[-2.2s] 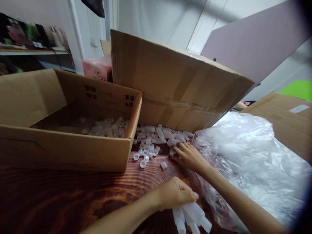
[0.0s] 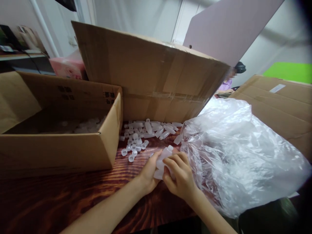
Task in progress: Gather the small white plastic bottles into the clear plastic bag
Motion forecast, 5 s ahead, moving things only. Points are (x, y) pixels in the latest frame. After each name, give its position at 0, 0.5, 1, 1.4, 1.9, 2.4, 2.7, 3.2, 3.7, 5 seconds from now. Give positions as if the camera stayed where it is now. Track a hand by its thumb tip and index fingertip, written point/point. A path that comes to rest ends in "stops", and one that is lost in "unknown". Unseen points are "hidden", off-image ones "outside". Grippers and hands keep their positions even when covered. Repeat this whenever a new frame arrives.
bunch of small white plastic bottles: (162, 164) (160, 164) (161, 166) (164, 163) (163, 161) (162, 158) (162, 158) (162, 159) (162, 160) (160, 156)
clear plastic bag: (239, 156) (239, 156) (239, 156) (239, 156) (239, 156) (239, 156) (248, 160) (257, 166) (230, 154) (230, 154)
small white plastic bottle: hidden hidden hidden hidden (169, 130) (187, 121) (207, 119) (228, 70) (163, 172) hidden
small white plastic bottle: hidden hidden hidden hidden hidden (194, 126) (218, 128) (242, 89) (177, 185) (174, 193)
left hand: (162, 150)/(168, 155) (165, 151)/(165, 156) (163, 151)/(165, 154) (160, 149)/(169, 156) (159, 149)/(168, 153) (158, 146)/(167, 149) (158, 147)/(167, 150) (158, 148)/(167, 150) (156, 148)/(165, 152) (154, 146)/(162, 147)
right hand: (167, 169)/(163, 165) (167, 161)/(162, 157) (166, 155)/(160, 148) (178, 142)/(172, 138) (171, 133)/(170, 129) (185, 125)/(187, 123) (208, 122)/(208, 118) (219, 79)/(229, 61) (166, 179)/(164, 170) (172, 193)/(175, 177)

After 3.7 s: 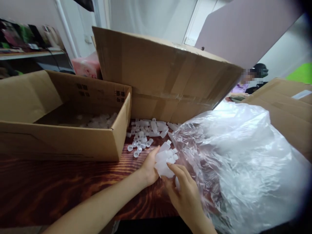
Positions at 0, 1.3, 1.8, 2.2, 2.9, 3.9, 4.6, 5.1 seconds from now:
bunch of small white plastic bottles: (165, 159) (163, 155) (163, 155) (161, 156) (163, 158) (145, 170) (136, 171) (131, 181)
small white plastic bottle: (177, 183) (174, 191) (165, 171) hidden hidden hidden hidden hidden
small translucent bottle cap: hidden hidden hidden hidden hidden (153, 150) (153, 150) (148, 161)
right hand: (168, 177)/(166, 168) (172, 190)/(176, 177) (164, 171)/(162, 163) (153, 166)/(155, 158) (156, 159)/(161, 148) (139, 179)/(143, 159) (157, 152)/(155, 143) (152, 163)/(146, 156)

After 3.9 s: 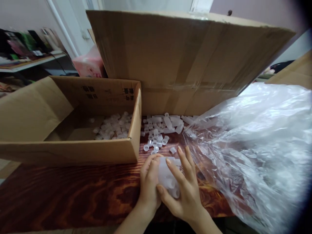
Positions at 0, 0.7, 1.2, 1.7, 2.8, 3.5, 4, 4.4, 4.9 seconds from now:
bunch of small white plastic bottles: (169, 175) (158, 175) (155, 187) (163, 202) (168, 212) (161, 209) (141, 202) (137, 199) (143, 197)
small translucent bottle cap: (173, 150) (173, 150) (170, 165) (175, 177) (182, 190) (175, 184) hidden hidden hidden
small translucent bottle cap: hidden hidden hidden hidden hidden hidden (165, 142) (167, 151) (172, 171)
left hand: (161, 157)/(162, 158) (150, 156)/(152, 156) (147, 164)/(149, 166) (158, 173)/(160, 175) (159, 178)/(161, 181) (151, 177)/(154, 180) (131, 179)/(136, 178) (128, 178)/(133, 180) (130, 174)/(136, 172)
right hand: (163, 185)/(165, 165) (177, 152)/(174, 142) (175, 168)/(169, 161) (189, 189)/(177, 183) (187, 193)/(191, 195) (176, 194)/(175, 191) (163, 145)/(163, 141) (162, 145)/(164, 142) (174, 171)/(173, 165)

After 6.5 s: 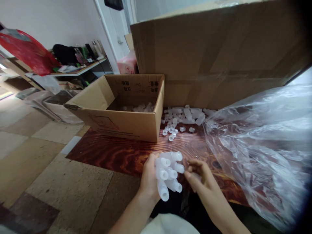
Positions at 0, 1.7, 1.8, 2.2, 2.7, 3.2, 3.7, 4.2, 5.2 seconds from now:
bunch of small white plastic bottles: (168, 174) hidden hidden hidden (167, 164) (162, 163) (167, 161) (190, 156) (195, 172)
small translucent bottle cap: (183, 129) (183, 129) (183, 129) (183, 129) (183, 129) (188, 133) (193, 138) (199, 143) (217, 158)
small translucent bottle cap: (192, 130) (192, 130) (192, 130) (192, 130) (192, 130) (195, 137) (198, 146) hidden hidden

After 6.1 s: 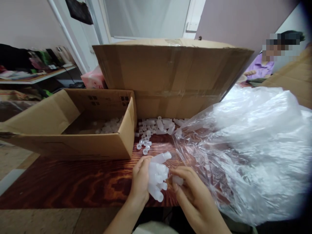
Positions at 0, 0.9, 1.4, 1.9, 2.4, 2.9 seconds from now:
bunch of small white plastic bottles: (158, 177) (155, 176) (155, 175) (153, 179) (138, 184) (120, 184)
small white plastic bottle: (161, 158) (157, 147) (157, 147) (157, 147) (157, 147) hidden
small translucent bottle cap: (177, 180) (161, 171) hidden hidden hidden hidden
left hand: (152, 158)/(153, 161) (147, 156)/(149, 161) (148, 154)/(150, 162) (146, 156)/(148, 165) (131, 163)/(130, 172) (112, 167)/(116, 171)
right hand: (177, 184)/(171, 176) (164, 177)/(158, 173) (166, 173)/(169, 181) (158, 179)/(157, 177) (143, 183)/(137, 182) (143, 156)/(142, 150)

